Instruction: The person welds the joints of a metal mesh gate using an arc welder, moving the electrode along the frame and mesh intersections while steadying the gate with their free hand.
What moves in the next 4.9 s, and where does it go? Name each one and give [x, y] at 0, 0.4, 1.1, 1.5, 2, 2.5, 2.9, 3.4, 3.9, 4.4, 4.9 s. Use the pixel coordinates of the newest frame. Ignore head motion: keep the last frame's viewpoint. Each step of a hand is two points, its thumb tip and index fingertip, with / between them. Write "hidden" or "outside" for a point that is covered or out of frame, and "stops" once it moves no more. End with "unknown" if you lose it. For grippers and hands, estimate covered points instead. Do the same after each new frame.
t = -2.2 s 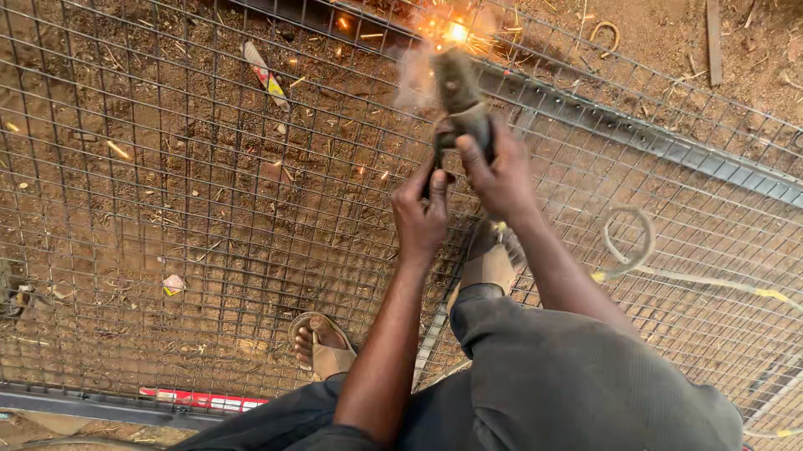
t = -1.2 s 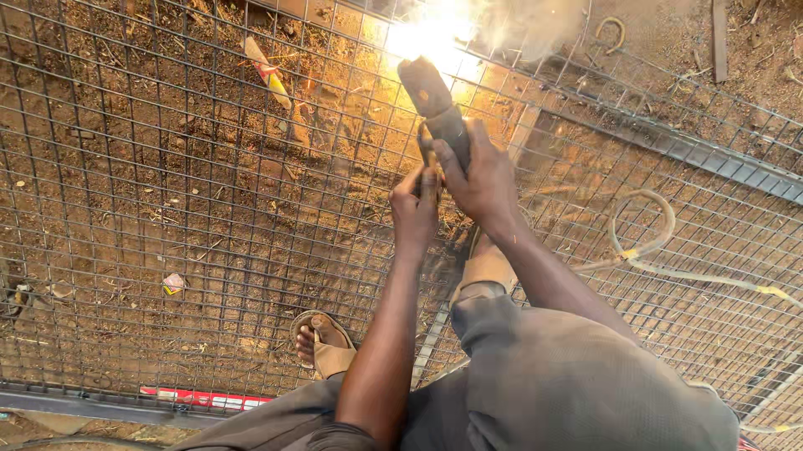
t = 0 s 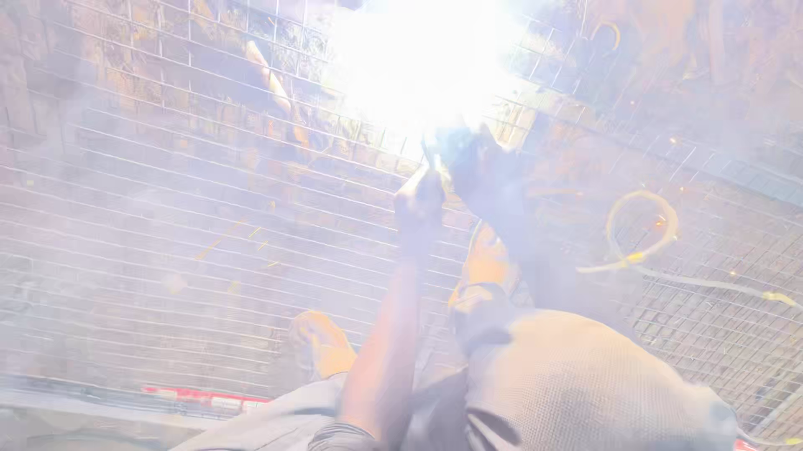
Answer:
black welding electrode holder with cable: [452, 135] [430, 123] [436, 118] [436, 117] [417, 124] [420, 111] [419, 109] [420, 107] [414, 117] [420, 108] [407, 110]
left hand: [434, 169]/[441, 181] [427, 166]/[433, 167] [430, 166]/[436, 174] [430, 166]/[436, 166] [419, 167]/[429, 167] [417, 156]/[422, 157] [416, 155]/[423, 153] [418, 154]/[431, 163] [416, 156]/[429, 166] [421, 155]/[430, 158] [410, 155]/[414, 155]
right hand: [445, 151]/[456, 116] [426, 148]/[447, 118] [436, 144]/[451, 128] [438, 145]/[468, 124] [416, 154]/[434, 128] [416, 138]/[441, 116] [418, 136]/[433, 109] [421, 135]/[436, 114] [413, 146]/[430, 107] [422, 138]/[442, 108] [406, 139]/[423, 100]

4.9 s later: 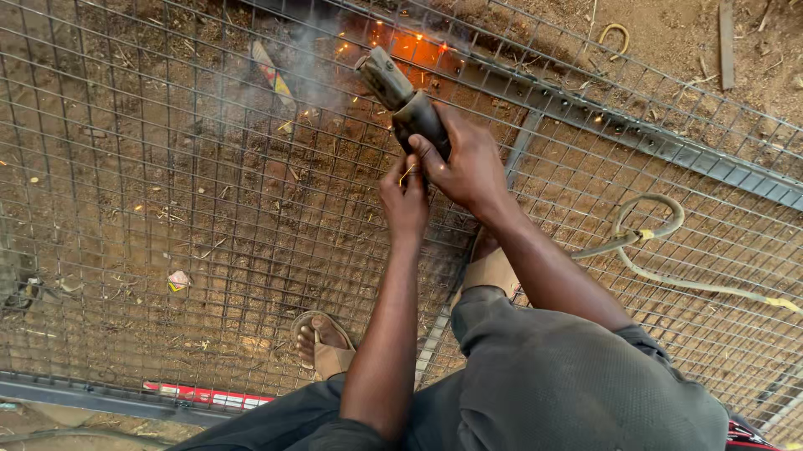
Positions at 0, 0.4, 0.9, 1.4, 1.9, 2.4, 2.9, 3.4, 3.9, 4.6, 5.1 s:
black welding electrode holder with cable: [413, 113] [408, 103] [410, 98] [411, 93] [385, 97] [385, 89] [387, 84] [368, 96] [361, 81] [360, 78] [345, 84]
left hand: [415, 157]/[418, 157] [410, 144]/[416, 151] [412, 151]/[418, 151] [411, 139]/[423, 151] [389, 142]/[404, 145] [387, 138]/[403, 142] [390, 133]/[402, 133] [378, 138]/[392, 137] [368, 129]/[378, 131] [366, 122]/[383, 131] [358, 123]/[375, 134]
right hand: [412, 142]/[430, 103] [406, 127]/[427, 91] [409, 123]/[428, 77] [409, 121]/[428, 99] [395, 134]/[406, 85] [391, 121]/[404, 70] [397, 120]/[406, 73] [380, 129]/[390, 81] [374, 119]/[382, 69] [372, 115]/[385, 70] [358, 122]/[364, 71]

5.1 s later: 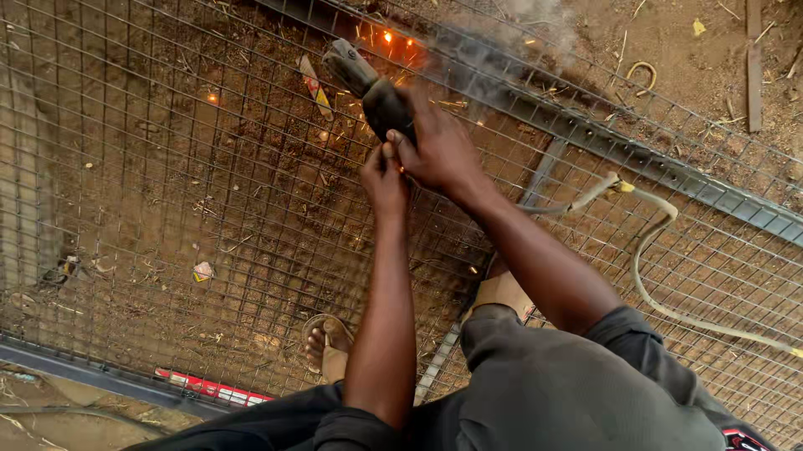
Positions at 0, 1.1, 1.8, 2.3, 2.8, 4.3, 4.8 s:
black welding electrode holder with cable: [381, 101] [383, 88] [358, 76] [355, 77] [340, 77] [330, 61] [330, 62]
left hand: [389, 138]/[403, 150] [381, 127]/[395, 142] [366, 125]/[382, 134] [366, 122]/[378, 137] [352, 117]/[372, 126] [346, 116]/[361, 117] [342, 115]/[358, 118]
right hand: [391, 136]/[401, 90] [385, 105]/[388, 72] [370, 112]/[380, 70] [370, 109]/[380, 80] [354, 108]/[360, 66] [347, 96]/[354, 58] [339, 90]/[354, 64]

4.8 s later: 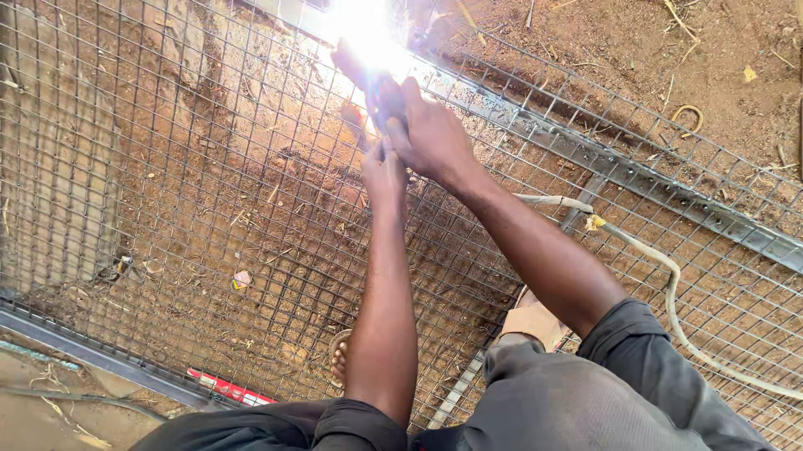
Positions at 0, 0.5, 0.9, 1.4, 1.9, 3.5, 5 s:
black welding electrode holder with cable: [381, 91] [380, 91] [363, 84] [359, 77] [359, 76] outside [386, 152]
left hand: [387, 139]/[401, 142] [389, 125]/[403, 140] [373, 131]/[390, 136] [370, 120]/[389, 134] [371, 105]/[392, 127] [399, 24]/[424, 46] unknown
right hand: [390, 119]/[405, 95] [387, 124]/[385, 86] [375, 117]/[382, 75] [372, 107]/[383, 85] [369, 101]/[380, 77] outside [386, 211]/[415, 141]

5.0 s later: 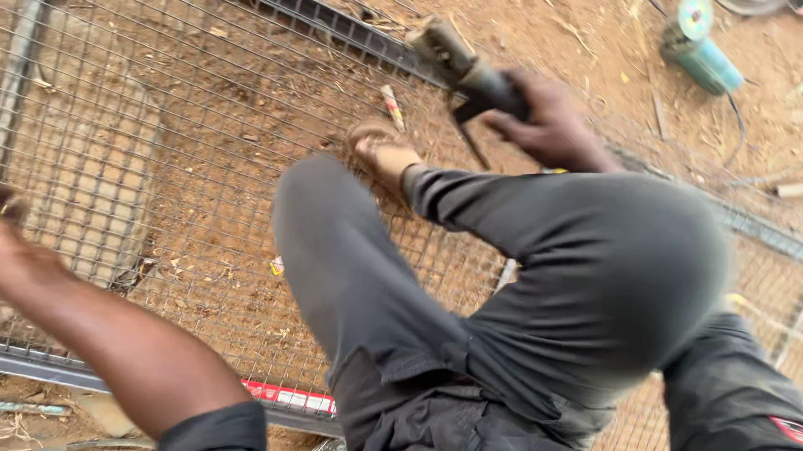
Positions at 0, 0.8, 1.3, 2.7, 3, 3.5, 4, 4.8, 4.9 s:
black welding electrode holder with cable: [483, 85] [383, 78] [383, 81] [375, 76] [374, 74] [365, 69] [359, 60] [358, 52] [358, 52]
right hand: [488, 122]/[497, 81] [391, 94]/[401, 67] [392, 89]/[400, 69] [382, 83]/[389, 59] [378, 74]/[387, 55] [375, 79]/[383, 55] [367, 73]/[377, 48] [366, 62]/[376, 42] [365, 64]/[376, 45]

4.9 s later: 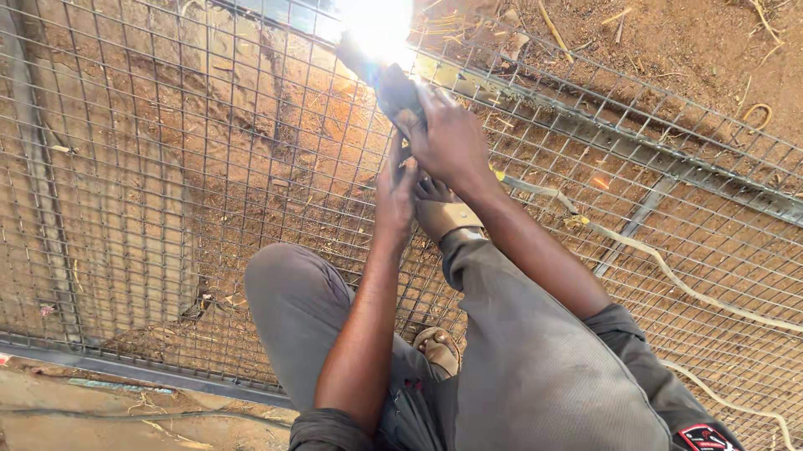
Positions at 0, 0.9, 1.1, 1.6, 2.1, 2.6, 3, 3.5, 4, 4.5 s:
black welding electrode holder with cable: [394, 89] [365, 80] [368, 78] [370, 77] [366, 109] [571, 81] outside outside outside outside
left hand: [417, 159]/[399, 127] [392, 149]/[382, 119] [391, 146]/[382, 120] [393, 147]/[382, 121] [378, 156]/[372, 130] [489, 199]/[497, 164] [407, 178]/[407, 151] [183, 230]/[180, 209] [281, 241]/[277, 219] [666, 111]/[672, 87]
right hand: [404, 115]/[419, 75] [377, 109]/[390, 66] [376, 105]/[393, 64] [378, 104]/[398, 72] [383, 127]/[388, 88] [546, 122]/[576, 64] [685, 13]/outside outside outside outside

